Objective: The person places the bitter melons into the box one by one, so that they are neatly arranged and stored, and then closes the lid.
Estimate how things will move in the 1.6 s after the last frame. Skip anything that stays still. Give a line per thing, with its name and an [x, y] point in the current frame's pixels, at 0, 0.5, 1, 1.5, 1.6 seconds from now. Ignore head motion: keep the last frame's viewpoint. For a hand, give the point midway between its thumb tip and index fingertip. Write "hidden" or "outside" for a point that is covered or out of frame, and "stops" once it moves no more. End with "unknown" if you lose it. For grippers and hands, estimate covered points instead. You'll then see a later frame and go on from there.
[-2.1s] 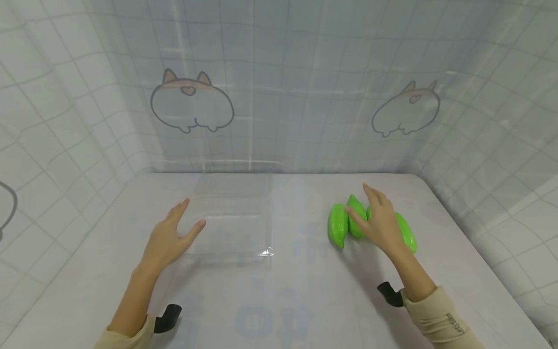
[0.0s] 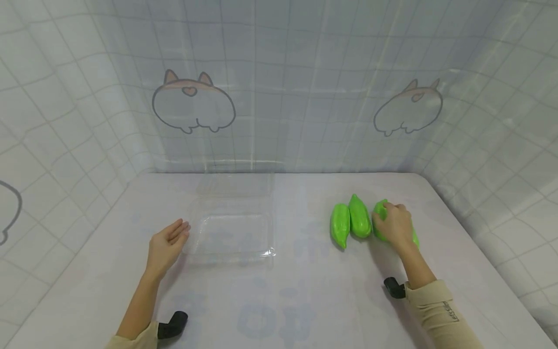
right hand: [375, 210] [377, 224] [377, 226] [379, 210] [379, 209]

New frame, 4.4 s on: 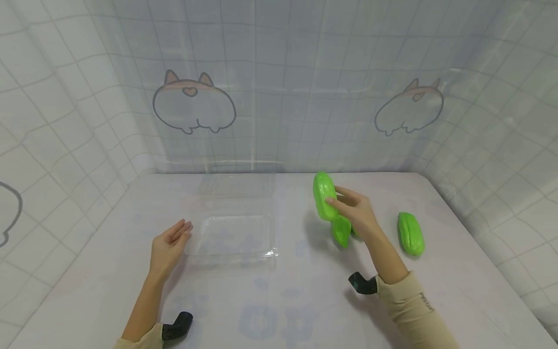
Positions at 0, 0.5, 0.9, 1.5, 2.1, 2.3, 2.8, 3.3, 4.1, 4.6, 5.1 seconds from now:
green bitter melon: [325, 196] [311, 196] [298, 196] [276, 197] [255, 203] [246, 205] [226, 214] [218, 219] [211, 230] [206, 236] [206, 237]
right hand: [324, 193] [309, 193] [295, 194] [273, 195] [250, 201] [241, 203] [220, 211] [211, 217] [205, 227] [198, 233] [196, 242]

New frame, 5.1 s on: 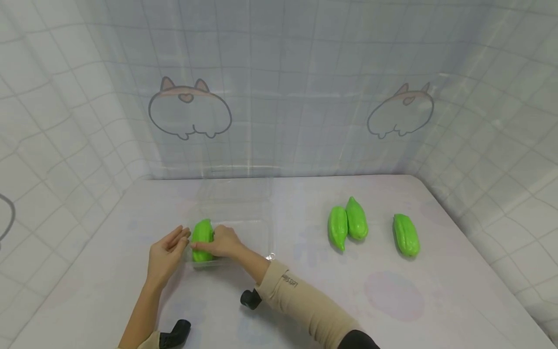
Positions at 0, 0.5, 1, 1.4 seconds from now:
right hand: [193, 246] [210, 230] [233, 213] [254, 204]

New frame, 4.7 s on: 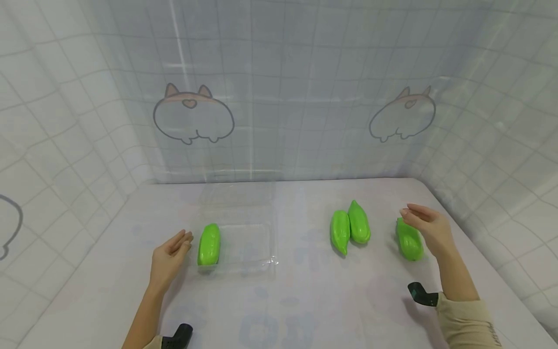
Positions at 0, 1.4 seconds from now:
right hand: [401, 210] [409, 234]

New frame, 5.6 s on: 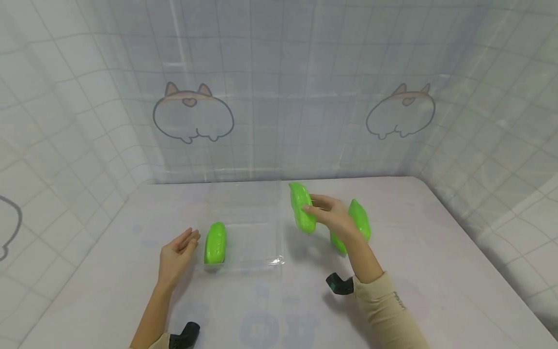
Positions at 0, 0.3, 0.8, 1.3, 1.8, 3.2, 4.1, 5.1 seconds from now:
green bitter melon: [303, 207] [289, 212] [267, 216] [252, 221] [238, 227] [236, 241] stops
right hand: [298, 203] [283, 207] [261, 211] [245, 216] [231, 222] [229, 236] [238, 221] [275, 209]

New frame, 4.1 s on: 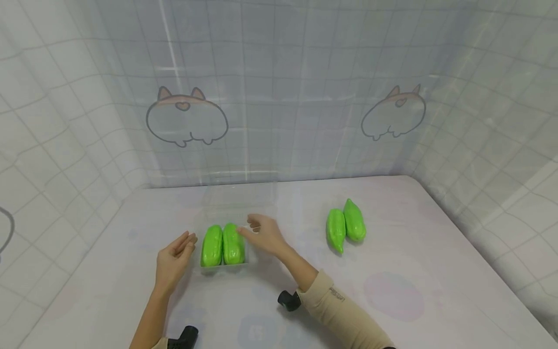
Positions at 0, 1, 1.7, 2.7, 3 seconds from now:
right hand: [234, 224] [271, 211] [307, 207] [353, 207] [358, 210]

